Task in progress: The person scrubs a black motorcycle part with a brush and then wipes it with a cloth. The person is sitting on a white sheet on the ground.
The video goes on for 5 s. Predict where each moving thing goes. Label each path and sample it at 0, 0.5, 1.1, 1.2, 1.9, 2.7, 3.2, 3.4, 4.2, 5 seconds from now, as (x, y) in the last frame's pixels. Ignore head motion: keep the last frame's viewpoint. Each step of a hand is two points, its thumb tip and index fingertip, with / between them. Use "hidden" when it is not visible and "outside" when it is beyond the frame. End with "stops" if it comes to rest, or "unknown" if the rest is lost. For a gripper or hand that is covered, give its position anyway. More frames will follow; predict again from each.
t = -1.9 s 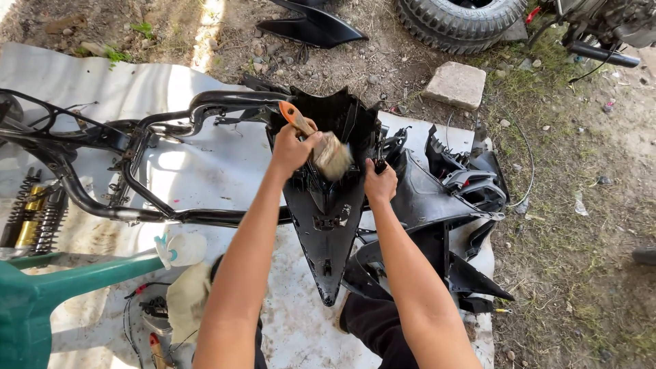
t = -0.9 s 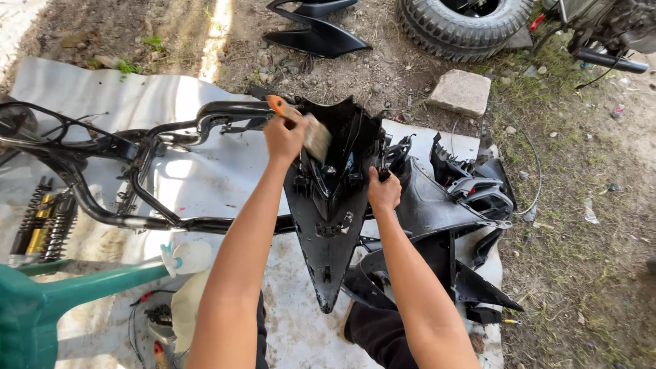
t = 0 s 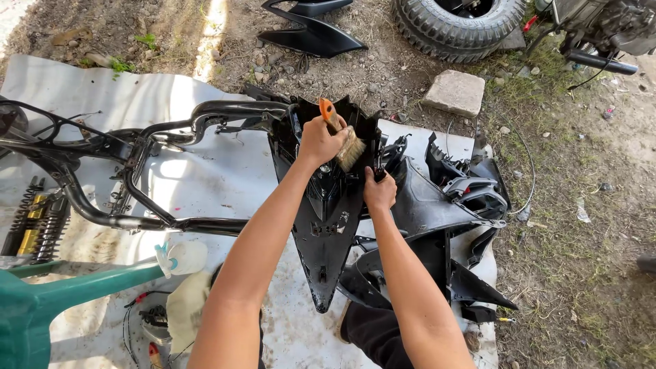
orange-tipped paintbrush: (340, 133) (339, 102) (348, 103) (350, 109) (372, 120) (355, 156) (320, 245) (310, 266) (254, 197) (253, 151)
left hand: (346, 126)/(342, 124) (345, 98)/(343, 100) (352, 100)/(352, 100) (355, 104)/(355, 103) (375, 122)/(373, 119) (361, 155)/(358, 154) (323, 243)/(319, 239) (316, 263)/(314, 257) (256, 192)/(253, 193) (251, 140)/(249, 142)

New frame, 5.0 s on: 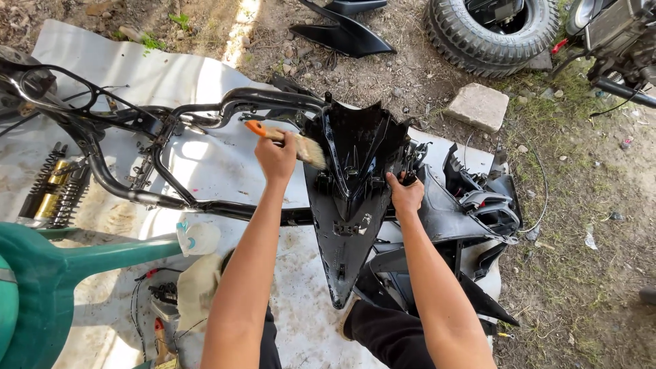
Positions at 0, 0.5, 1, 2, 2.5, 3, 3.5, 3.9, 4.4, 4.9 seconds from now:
orange-tipped paintbrush: (289, 141) (280, 164) (287, 194) (278, 195) (277, 193) (277, 193) (286, 191) (292, 192) (312, 211) (344, 216)
black pointed motorcycle fairing: (351, 190) (349, 191) (352, 189) (317, 156) (308, 155) (316, 159) (356, 168) (371, 187) (371, 193) (367, 191)
left hand: (289, 131)/(286, 133) (272, 155)/(272, 156) (284, 189)/(281, 188) (277, 188)/(274, 189) (276, 187)/(273, 187) (276, 186)/(273, 188) (283, 185)/(280, 184) (290, 187)/(288, 185) (315, 205)/(313, 204) (348, 210)/(344, 206)
right hand: (388, 174)/(397, 180) (387, 176)/(398, 179) (384, 186)/(398, 189) (344, 153)/(330, 133) (339, 171)/(322, 147) (343, 157)/(333, 130) (385, 157)/(393, 139) (404, 182)/(417, 182) (404, 186)/(416, 191) (402, 184)/(412, 190)

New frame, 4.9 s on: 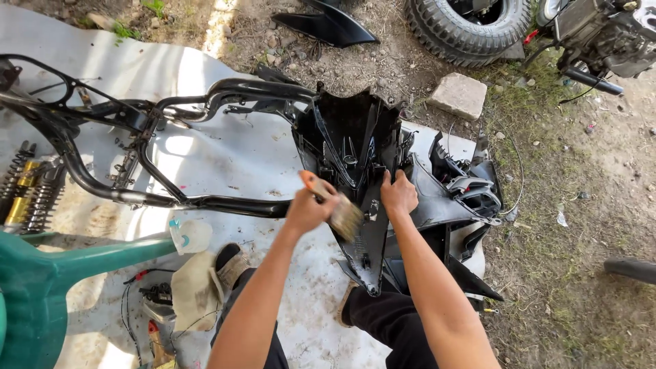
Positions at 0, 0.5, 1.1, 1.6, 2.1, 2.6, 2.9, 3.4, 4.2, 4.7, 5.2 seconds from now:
orange-tipped paintbrush: (332, 203) (279, 135) (311, 111) (326, 113) (353, 97) (382, 97) (385, 103) (372, 101) (304, 103) (289, 183) (311, 188)
black pointed motorcycle fairing: (353, 179) (349, 182) (351, 182) (353, 185) (349, 185) (348, 185) (348, 187) (345, 188) (343, 190) (344, 189) (364, 174)
left hand: (336, 197)/(332, 194) (284, 130)/(280, 129) (317, 108)/(313, 107) (329, 106)/(325, 108) (359, 93)/(355, 92) (384, 103)/(387, 100) (386, 110)/(390, 105) (374, 106)/(379, 103) (310, 103)/(307, 99) (284, 180)/(279, 181) (312, 183)/(307, 183)
right hand: (386, 171)/(396, 177) (383, 172)/(393, 177) (382, 172)/(392, 176) (382, 172)/(390, 178) (380, 173)/(388, 179) (380, 172)/(389, 180) (378, 174)/(387, 181) (376, 174)/(385, 179) (374, 176)/(383, 182) (377, 178)/(385, 187) (392, 162)/(402, 174)

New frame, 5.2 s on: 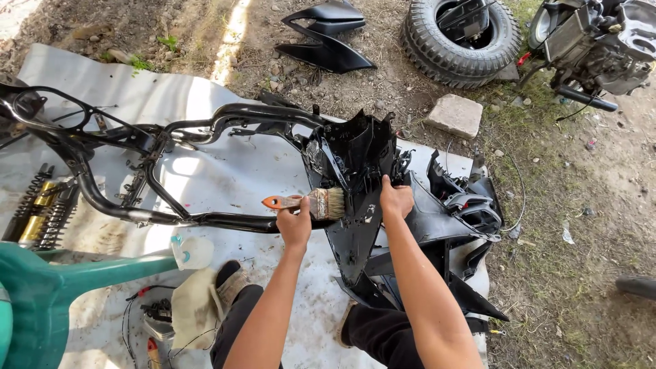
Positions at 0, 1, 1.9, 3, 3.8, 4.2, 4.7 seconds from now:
orange-tipped paintbrush: (305, 203) (300, 199) (127, 249) (17, 292) (35, 287) stops
black pointed motorcycle fairing: (359, 190) (345, 184) stops
dark grey cloth: hidden outside outside outside outside (31, 340) (273, 312)
left hand: (307, 198)/(302, 198) (290, 193)/(291, 195) (107, 262)/(117, 256) (44, 345)/(41, 334) outside (66, 319)/(49, 295) (229, 277)/(252, 254)
right hand: (385, 177)/(396, 189) (330, 195)/(338, 183) (157, 217)/(159, 200) outside/(28, 288) outside/(0, 325) (103, 262)/(106, 240) (283, 273)/(277, 255)

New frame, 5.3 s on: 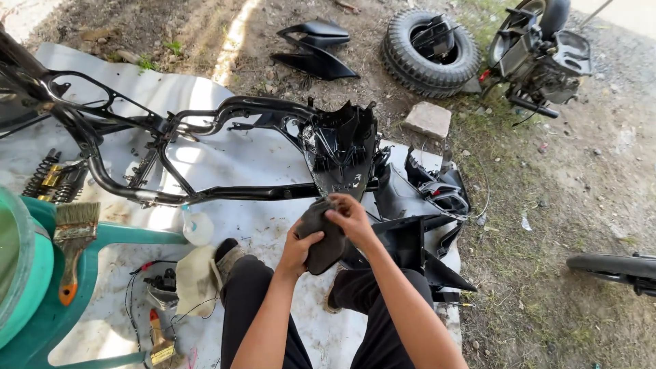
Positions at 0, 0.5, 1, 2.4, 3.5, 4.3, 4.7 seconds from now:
dark grey cloth: (322, 236) (306, 220) (325, 182) (333, 150) (329, 148) (329, 150) (339, 194)
left hand: (323, 235)/(321, 215) (308, 217)/(300, 210) (327, 190)/(318, 181) (325, 158)/(328, 145) (327, 155)/(324, 145) (327, 158)/(323, 150) (338, 203)/(335, 194)
right hand: (328, 213)/(330, 198) (361, 166)/(375, 175) (366, 166)/(373, 172) (355, 166)/(372, 170) stops

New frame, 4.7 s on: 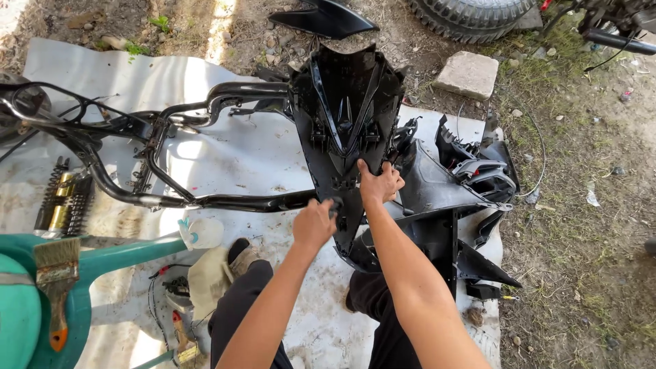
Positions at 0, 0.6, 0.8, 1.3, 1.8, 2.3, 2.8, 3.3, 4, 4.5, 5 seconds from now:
black pointed motorcycle fairing: (345, 141) (343, 143) (343, 143) (342, 144) (339, 145) (339, 142) (322, 156) (317, 162) (326, 179) (323, 176) (320, 165)
dark grey cloth: (334, 206) (350, 245) (342, 202) (340, 219) (350, 208) (355, 157) (356, 182) (358, 165) (345, 162) (341, 150) (343, 176)
left hand: (335, 214)/(331, 203) (350, 254)/(348, 243) (346, 207)/(346, 198) (346, 224)/(347, 212) (355, 216)/(355, 201) (361, 159)/(356, 151) (357, 192)/(357, 184) (361, 168)/(357, 164) (357, 147)/(355, 139) (346, 139)/(343, 130) (347, 180)/(345, 172)
right hand: (359, 163)/(380, 166) (359, 162)/(380, 165) (359, 162)/(379, 165) (357, 164)/(380, 165) (373, 163)/(379, 162) (376, 164)/(379, 163) (368, 172)/(371, 166) (361, 180)/(368, 164) (355, 178)/(368, 166) stops

